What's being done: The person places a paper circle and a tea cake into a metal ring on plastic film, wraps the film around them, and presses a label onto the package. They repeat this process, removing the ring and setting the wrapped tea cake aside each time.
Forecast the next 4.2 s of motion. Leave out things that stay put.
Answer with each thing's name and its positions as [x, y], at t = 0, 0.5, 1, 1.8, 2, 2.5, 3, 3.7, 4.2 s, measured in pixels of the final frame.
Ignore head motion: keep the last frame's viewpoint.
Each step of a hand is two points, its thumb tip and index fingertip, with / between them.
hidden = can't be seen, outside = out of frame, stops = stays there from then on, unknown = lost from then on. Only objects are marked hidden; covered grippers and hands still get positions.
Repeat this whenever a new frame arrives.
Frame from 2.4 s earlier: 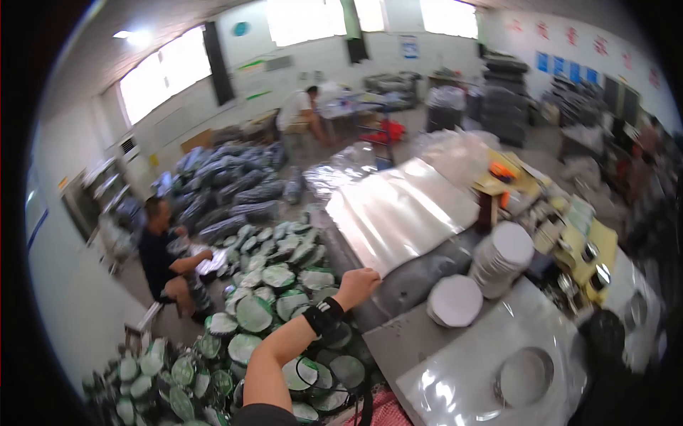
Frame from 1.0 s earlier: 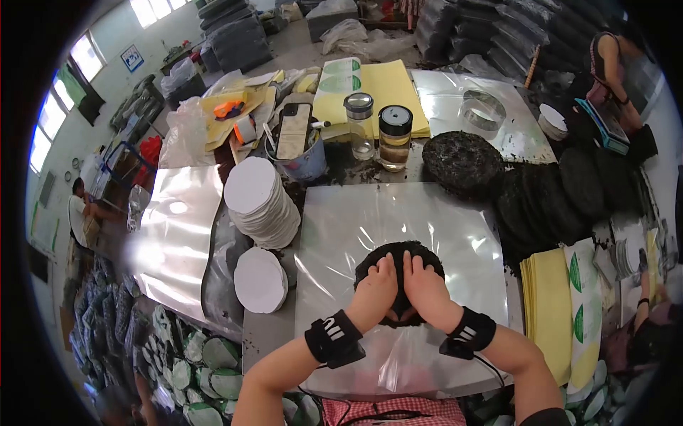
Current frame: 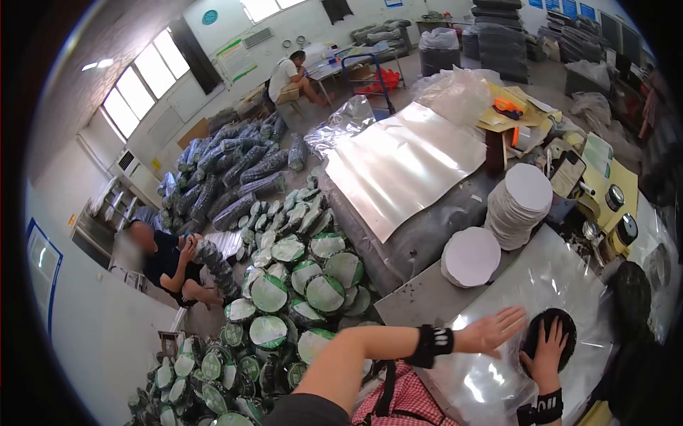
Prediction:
clear plastic film sheet: [539, 341] [546, 347] [545, 352] [559, 343] [547, 349] [541, 349] stops
left hand: [499, 359]/[523, 331] [532, 382]/[532, 355] [540, 364]/[536, 349] [558, 366]/[568, 327] [548, 356]/[558, 342] [536, 369]/[558, 340] [540, 367]/[559, 342] [539, 374]/[554, 360] [547, 352]/[562, 331]
right hand: [523, 358]/[544, 324] [591, 396]/[603, 386] [568, 412]/[577, 399] [596, 345]/[592, 332] [573, 353]/[561, 352] [557, 383]/[564, 376] unknown

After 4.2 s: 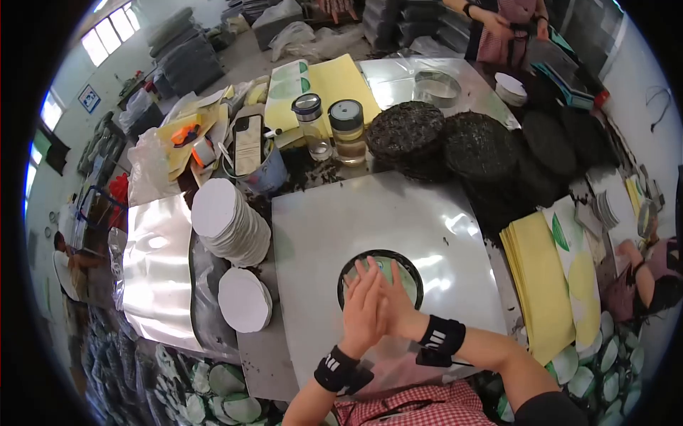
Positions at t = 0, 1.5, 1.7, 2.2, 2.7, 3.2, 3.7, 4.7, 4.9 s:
metal ring: [380, 288] [389, 359] [340, 392] [393, 289] stops
dark round tea cake: hidden hidden [550, 144] [550, 144] [550, 135] [384, 279] [386, 282] stops
clear plastic film sheet: hidden [381, 296] [383, 297] [386, 282] [386, 282] [386, 282] [386, 282] [386, 282] [390, 292]
left hand: [377, 300]/[367, 273] [322, 378]/[319, 375] [309, 366]/[310, 360] [264, 331]/[244, 312] [273, 329]/[270, 321] [367, 350]/[375, 340] [377, 308]/[368, 261] [366, 373]/[361, 368] [364, 394]/[366, 389]
right hand: [360, 313]/[353, 276] [422, 389]/[425, 369] [390, 400]/[386, 381] [534, 267]/[534, 261] [554, 160]/[555, 149] [419, 324]/[412, 300] [396, 276]/[389, 252] [407, 301]/[410, 269] [412, 303]/[412, 278]

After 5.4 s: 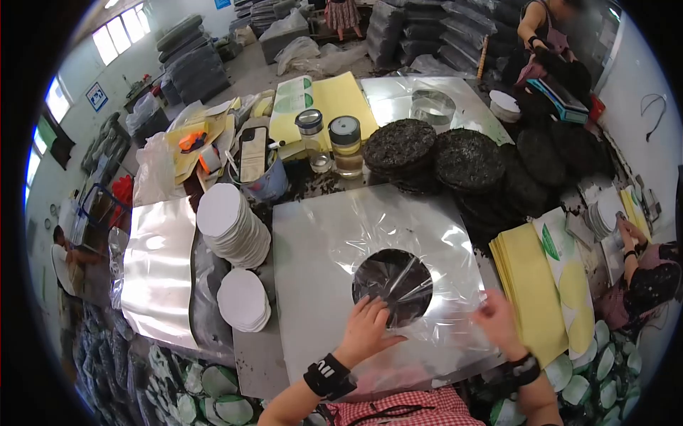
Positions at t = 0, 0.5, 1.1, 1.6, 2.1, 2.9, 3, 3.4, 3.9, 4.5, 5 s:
metal ring: [392, 288] [392, 288] [392, 288] [392, 288] [392, 288] [392, 288] [392, 288] [392, 288] [373, 334] [397, 338] [371, 346]
dark round tea cake: [392, 288] [384, 298] [391, 304] [391, 312] [386, 310] [386, 310] [386, 310] [384, 308] [385, 323] [255, 400] hidden
clear plastic film sheet: [397, 282] [389, 276] [403, 285] [394, 308] [386, 310] [386, 310] [386, 310] [386, 309] [387, 321] [258, 398] hidden
round green and white label: hidden hidden hidden hidden [556, 233] [388, 314] [382, 313] [380, 306] [378, 326] [245, 406] hidden
left hand: [402, 332]/[390, 311] [384, 319]/[377, 306] [403, 316]/[392, 297] [391, 319]/[389, 302] [408, 330]/[392, 294] [407, 332]/[405, 310] [409, 332]/[404, 307] [382, 319]/[375, 293] [410, 345]/[396, 312] [240, 378]/[241, 370] [325, 390]/[320, 386]
right hand: [481, 304]/[485, 291] [394, 304]/[412, 268] [421, 263]/[415, 249] [403, 319]/[404, 315] [533, 258]/[534, 251] [403, 343]/[407, 315] [397, 326]/[396, 293] [366, 329]/[358, 294] [408, 304]/[401, 293] [420, 311]/[419, 311] [402, 366]/[399, 349]

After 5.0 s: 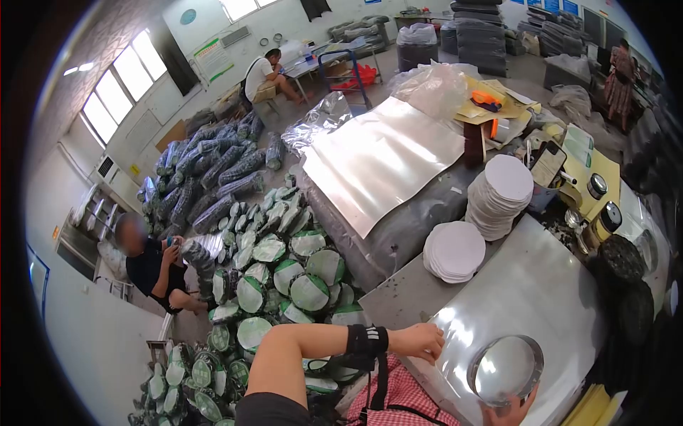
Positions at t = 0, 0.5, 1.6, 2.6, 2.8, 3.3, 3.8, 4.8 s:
metal ring: [505, 370] [501, 357] [533, 343] stops
dark round tea cake: [636, 311] [636, 311] [639, 312] [535, 335] [523, 338] [526, 334] [531, 336] [530, 346]
clear plastic film sheet: [518, 319] [512, 327] [525, 337] [525, 337] [525, 337] [525, 337] [530, 335] [536, 344]
left hand: [432, 365]/[430, 359] [451, 358]/[454, 354] [482, 262]/[472, 254] [521, 350]/[543, 323] [512, 346]/[543, 310] [476, 377]/[486, 367] [509, 378]/[532, 350] [534, 358]/[547, 338]
right hand: [493, 402]/[510, 389] [488, 388]/[502, 375] [628, 314]/[639, 303] [535, 365]/[566, 335] [536, 339]/[551, 321] [518, 358]/[551, 326] [542, 408]/[550, 404] [581, 344]/[580, 340]

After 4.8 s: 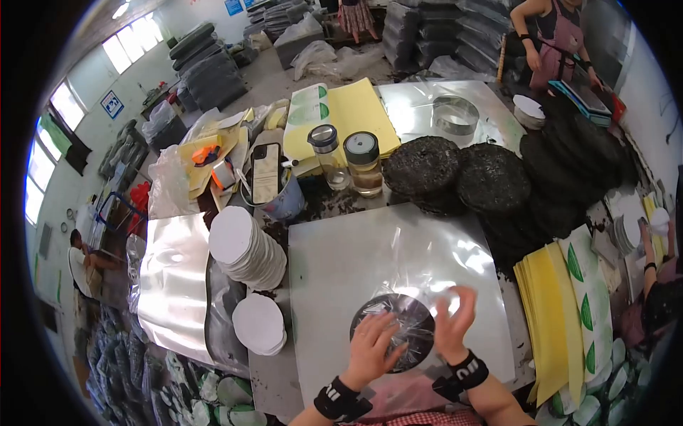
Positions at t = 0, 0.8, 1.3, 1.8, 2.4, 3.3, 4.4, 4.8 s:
metal ring: [393, 332] [393, 332] [393, 332] [393, 332] [393, 332] [386, 339] [409, 368] [385, 347]
dark round tea cake: [393, 332] [395, 334] [394, 331] [394, 331] [394, 331] [389, 350] hidden hidden
clear plastic film sheet: [400, 322] [397, 332] [394, 330] [394, 330] [394, 330] [390, 350] hidden hidden
clear plastic film sheet: hidden hidden hidden hidden hidden [389, 317] [391, 331] [390, 338]
round green and white label: [599, 349] [599, 349] [603, 346] [652, 337] [391, 336] [387, 354] hidden hidden
left hand: [403, 344]/[393, 322] [409, 353]/[400, 321] [407, 351]/[401, 317] [409, 351]/[405, 316] [411, 355]/[412, 332] [421, 357]/[401, 322] [328, 408]/[323, 403] [321, 407]/[322, 406]
right hand: [437, 292]/[434, 288] [484, 335]/[485, 328] [585, 369]/[592, 359] [654, 344]/[653, 337] [403, 349]/[406, 310] [404, 321]/[397, 306] [430, 404]/[436, 391] [403, 387]/[406, 369]

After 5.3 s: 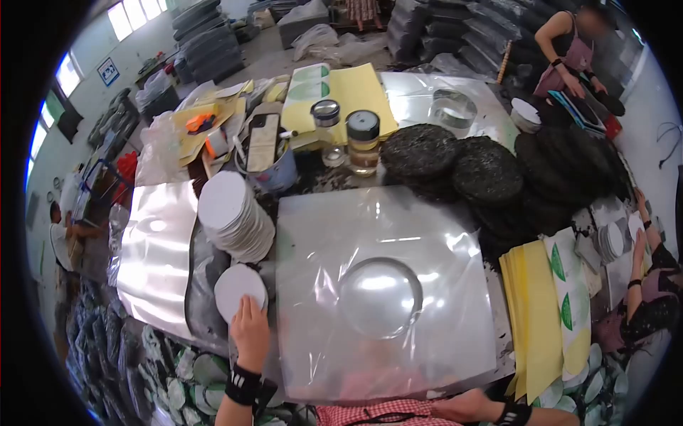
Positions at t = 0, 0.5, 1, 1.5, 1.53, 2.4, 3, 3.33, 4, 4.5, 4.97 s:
dark round tea cake: hidden hidden [499, 224] [474, 252] [476, 250] [381, 296] [386, 298] [377, 302] [380, 311] [381, 311] [375, 313]
clear plastic film sheet: [382, 296] [382, 296] [382, 296] [382, 296] [382, 296] [382, 296] [387, 305] [384, 293] [387, 286] [387, 277] [377, 306]
white paper circle: [240, 293] [238, 293] [241, 299] [383, 302] [389, 300] hidden hidden hidden hidden hidden hidden
left hand: [264, 310]/[249, 297] [256, 300]/[242, 300] [268, 318]/[256, 308] [367, 330]/[375, 314] [379, 332]/[388, 317] [371, 321]/[369, 285] [367, 405]/[371, 394] [385, 337]/[383, 319] [362, 319]/[341, 300] [385, 328]/[353, 285] [379, 319]/[373, 297]
right hand: [444, 407]/[436, 401] [414, 179]/[415, 164] [505, 228]/[500, 214] [510, 275]/[502, 276] [503, 280]/[496, 280] [390, 294]/[389, 277] [386, 323]/[398, 282] [440, 308]/[448, 294] [371, 312]/[365, 292] [418, 258]/[400, 254] [382, 313]/[386, 309]

